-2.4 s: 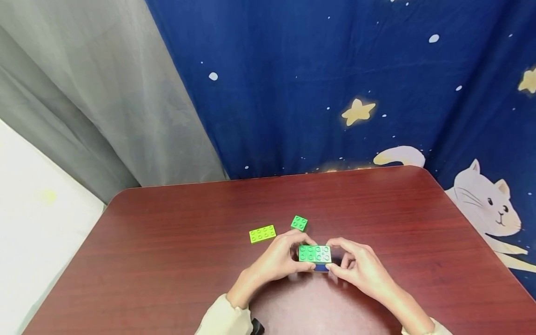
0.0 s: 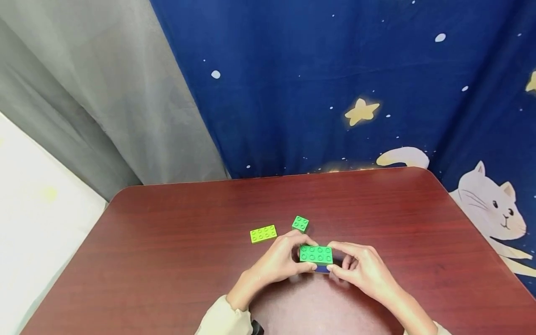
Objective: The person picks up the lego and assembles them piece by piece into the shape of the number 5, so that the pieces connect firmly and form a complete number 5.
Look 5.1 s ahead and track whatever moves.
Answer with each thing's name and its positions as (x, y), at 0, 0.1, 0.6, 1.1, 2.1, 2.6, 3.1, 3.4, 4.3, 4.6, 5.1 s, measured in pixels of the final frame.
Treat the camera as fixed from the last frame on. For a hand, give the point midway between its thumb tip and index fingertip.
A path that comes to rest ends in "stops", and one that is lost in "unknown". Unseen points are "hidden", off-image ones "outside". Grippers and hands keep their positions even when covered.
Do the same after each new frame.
green 2x2 lego brick: (301, 224) (301, 224) (301, 224) (301, 224) (301, 224) (301, 224) (302, 227) (301, 228) (299, 229) (303, 231) (309, 239)
left hand: (313, 260) (313, 260) (313, 261) (313, 261) (269, 228) (286, 226) (297, 227) (297, 230) (294, 233) (297, 235) (302, 243)

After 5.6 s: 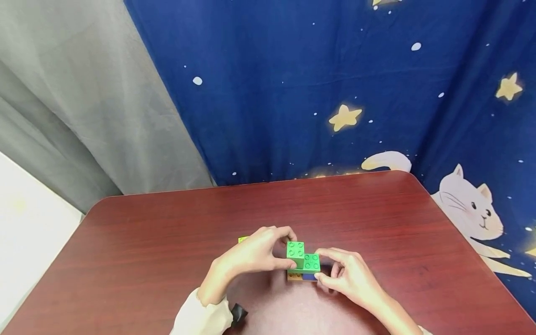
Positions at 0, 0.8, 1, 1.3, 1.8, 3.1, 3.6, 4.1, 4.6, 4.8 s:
left hand: (290, 259) (293, 261) (292, 251) (291, 249) (293, 254) (288, 246) (288, 249) (293, 246) (291, 253) (291, 254)
right hand: (310, 267) (311, 267) (310, 268) (310, 270) (310, 272) (291, 260) (294, 248) (294, 252) stops

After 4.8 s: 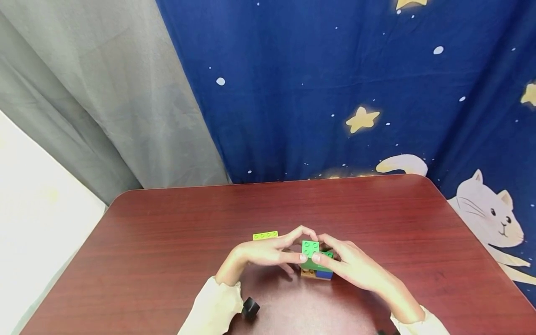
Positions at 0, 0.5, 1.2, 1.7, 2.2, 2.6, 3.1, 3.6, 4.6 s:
left hand: (307, 251) (306, 251) (305, 253) (306, 251) (305, 251) (305, 251) (306, 250) (307, 250) (255, 242)

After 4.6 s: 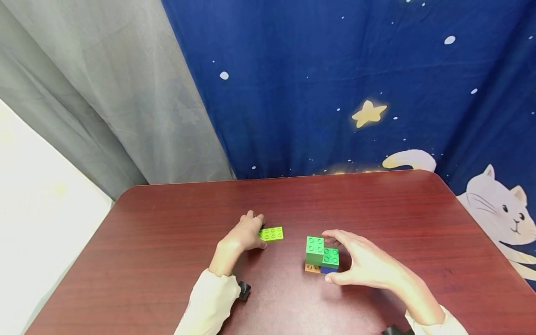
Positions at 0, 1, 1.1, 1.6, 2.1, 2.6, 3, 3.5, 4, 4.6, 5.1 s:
lime 2x4 lego plate: (271, 234) (276, 225) (278, 223) (302, 226) (322, 238) (324, 241) stops
left hand: (259, 238) (265, 230) (267, 228) (291, 230) (310, 243) (308, 244) (309, 246) (313, 236) (312, 244) (310, 248) (309, 249)
right hand: (319, 257) (328, 247) (329, 246) (330, 232) (328, 241) (330, 244) (331, 247) stops

